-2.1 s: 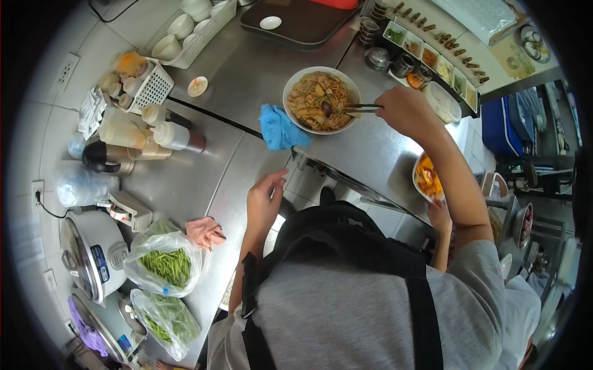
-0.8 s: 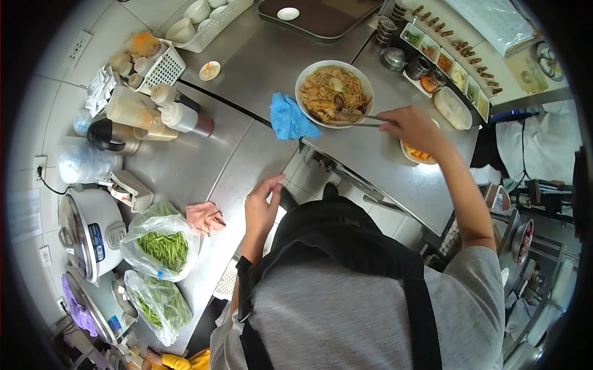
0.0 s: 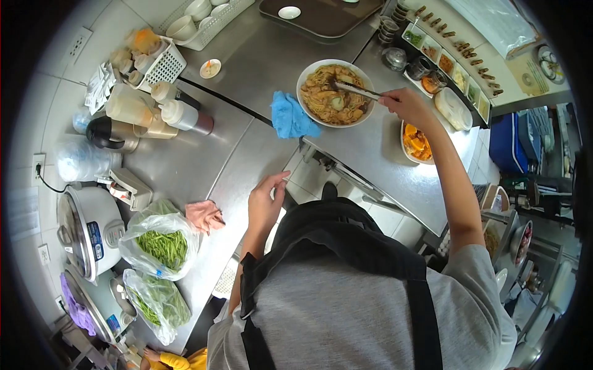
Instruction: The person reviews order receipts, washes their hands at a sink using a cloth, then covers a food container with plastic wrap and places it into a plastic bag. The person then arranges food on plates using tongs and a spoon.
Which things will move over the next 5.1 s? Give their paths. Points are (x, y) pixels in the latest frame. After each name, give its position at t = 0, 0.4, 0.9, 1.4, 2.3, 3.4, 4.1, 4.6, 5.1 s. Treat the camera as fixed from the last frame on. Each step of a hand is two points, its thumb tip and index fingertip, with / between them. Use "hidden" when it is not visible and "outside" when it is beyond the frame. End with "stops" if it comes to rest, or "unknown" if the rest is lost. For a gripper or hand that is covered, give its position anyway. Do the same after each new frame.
metal tongs: (358, 91) (368, 106) (363, 118) (346, 104) (386, 95) (361, 89) (355, 119) (380, 110) (364, 100)
left hand: (283, 184)/(287, 174) (284, 184)/(288, 174) (287, 182)/(291, 172) (290, 185)/(294, 175) (298, 181)/(303, 169) (304, 187)/(308, 176) (329, 198)/(332, 188) (334, 199)/(337, 189) (334, 195)/(337, 186)
right hand: (383, 100)/(383, 99) (390, 114)/(389, 109) (384, 127)/(385, 123) (368, 111)/(367, 110) (398, 102)/(397, 95) (381, 101)/(378, 92) (378, 126)/(375, 120) (400, 123)/(397, 112) (381, 113)/(377, 103)

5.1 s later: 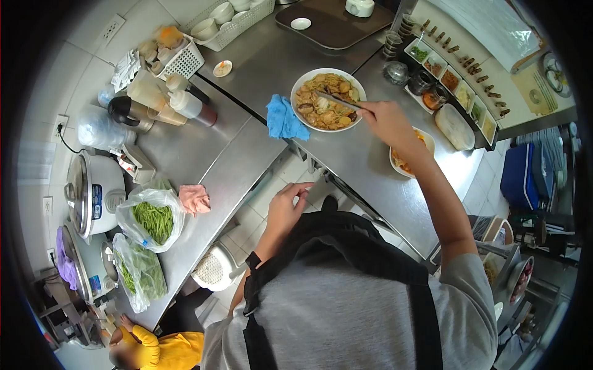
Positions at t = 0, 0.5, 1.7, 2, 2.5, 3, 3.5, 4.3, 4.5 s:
metal tongs: (343, 103) (336, 107) (350, 119) (367, 106) (326, 109) (326, 107) (172, 192) hidden hidden
blue cloth: (284, 119) (284, 119) (284, 119) (284, 119) (284, 119) (284, 119) (284, 119) (285, 116) (289, 160)
left hand: (306, 193)/(310, 184) (302, 190)/(307, 181) (321, 190)/(327, 180) (296, 197)/(302, 187) (249, 198)/(252, 189) (269, 195)/(273, 186) (178, 208)/(188, 194) (98, 268)/(102, 275) (85, 270)/(82, 271)
right hand: (358, 115)/(357, 107) (352, 116)/(354, 109) (370, 139)/(370, 125) (389, 102)/(389, 101) (348, 101)/(349, 100) (347, 113)/(349, 105) (201, 203)/(194, 177) (287, 122)/(291, 115) (304, 141)/(305, 139)

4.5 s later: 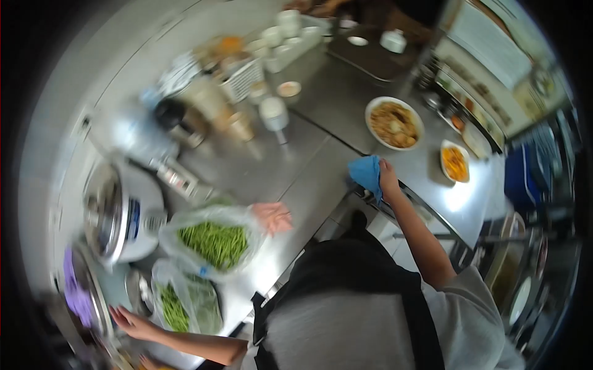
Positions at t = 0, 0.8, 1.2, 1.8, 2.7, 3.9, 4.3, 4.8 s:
white bowl of stir-fried noodles: (394, 123) (395, 123) (385, 131) (388, 131) (392, 131) stops
blue cloth: (367, 175) (425, 116) (416, 98) (403, 94) (416, 100) (426, 115) (412, 107) (424, 116)
left hand: (118, 305)/(111, 306) (385, 91)/(384, 92) (380, 96)/(377, 96) (380, 97)/(375, 97) (391, 95)/(390, 95) (390, 98)/(389, 98) (397, 101)/(396, 101) (389, 99)/(386, 99)
right hand: (384, 157)/(379, 157) (413, 101)/(417, 102) (391, 94)/(390, 94) (407, 107)/(407, 103) (413, 109)/(415, 104) (424, 125)/(430, 126) (412, 113)/(417, 111) (422, 128)/(428, 128)

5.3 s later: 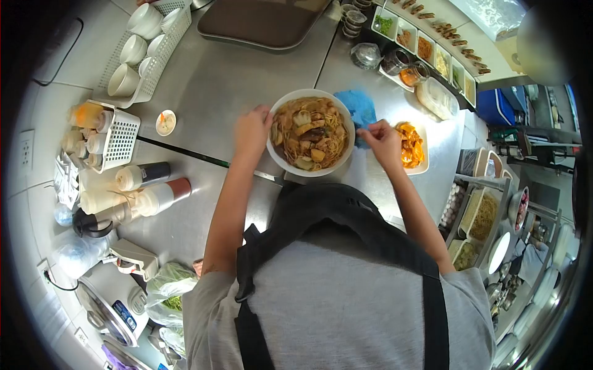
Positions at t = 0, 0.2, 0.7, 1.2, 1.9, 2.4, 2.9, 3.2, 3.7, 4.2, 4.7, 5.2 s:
white bowl of stir-fried noodles: (310, 132) (302, 136) (301, 140) (301, 138) (301, 140) (307, 132) (297, 104) (301, 103) (302, 103) (303, 102) (311, 92) (311, 92)
blue cloth: (358, 111) (348, 107) (349, 110) (338, 94) (347, 112) (344, 118) (341, 125) (336, 137) (340, 148) stops
small metal spoon: hidden hidden hidden hidden hidden hidden (384, 9) (384, 9) (384, 9) (388, 18) (393, 26) (396, 32)
left hand: (272, 114)/(268, 114) (259, 139)/(257, 141) (273, 105)/(272, 102) (285, 97)/(283, 94) (277, 103)/(275, 100) (302, 88)/(294, 87) (263, 114)/(263, 116) (316, 140)/(322, 148) (275, 137)/(265, 127) (271, 129)/(267, 130) (302, 134)/(303, 143) (348, 160)/(345, 151)
right hand: (360, 130)/(368, 129) (361, 113)/(361, 106) (355, 105)/(357, 99) (329, 103)/(334, 101) (343, 128)/(350, 127) (301, 82)/(298, 84) (338, 129)/(342, 113) (331, 144)/(333, 134) (393, 20)/(391, 30) (386, 13)/(390, 16) (402, 25)/(400, 26) (410, 32)/(405, 34)

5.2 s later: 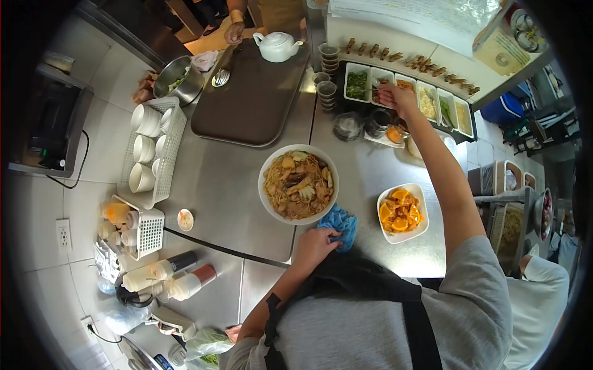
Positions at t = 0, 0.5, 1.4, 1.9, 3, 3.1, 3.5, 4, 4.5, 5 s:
small metal spoon: (370, 90) (368, 102) (354, 102) hidden hidden hidden hidden hidden hidden hidden
left hand: (340, 244)/(337, 235) (336, 244)/(329, 242) (286, 243)/(285, 244) (279, 236)/(274, 228) (267, 222)/(262, 216) (267, 222)/(263, 216) (267, 222)/(263, 216) (268, 222)/(265, 216) stops
right hand: (384, 85)/(380, 87) (388, 91)/(380, 92) (380, 106)/(375, 102) (379, 91)/(384, 83) (387, 98)/(386, 97) (389, 97)/(388, 94) (393, 98)/(392, 92) (401, 99)/(396, 90) (390, 120)/(382, 105) (340, 187)/(320, 177)

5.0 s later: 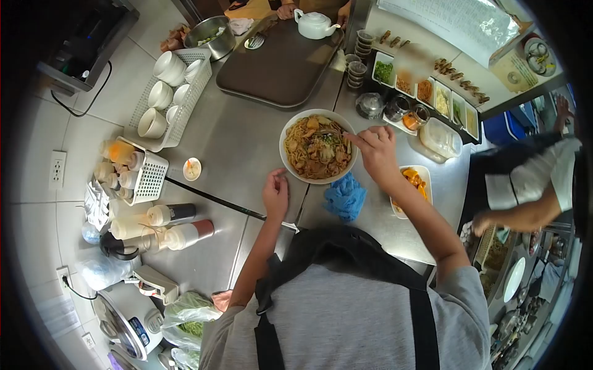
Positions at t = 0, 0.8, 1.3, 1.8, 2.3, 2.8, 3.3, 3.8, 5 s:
metal spoon: hidden (442, 162) (435, 160) (434, 158) (441, 111) (420, 68) (465, 119) hidden hidden
left hand: (283, 178)/(283, 170) (282, 175)/(280, 166) (281, 174)/(279, 165) (280, 176)/(279, 167) (282, 177)/(282, 169) (282, 176)/(281, 169) (282, 177)/(282, 170) (282, 177)/(279, 168) (291, 168)/(289, 155)
right hand: (367, 145)/(352, 132) (440, 134)/(435, 136) (439, 170)/(438, 167) (438, 165)/(439, 164) (447, 114)/(448, 122) (422, 71)/(426, 77) (469, 123)/(473, 116) (419, 53)/(422, 47) (377, 133)/(379, 115)

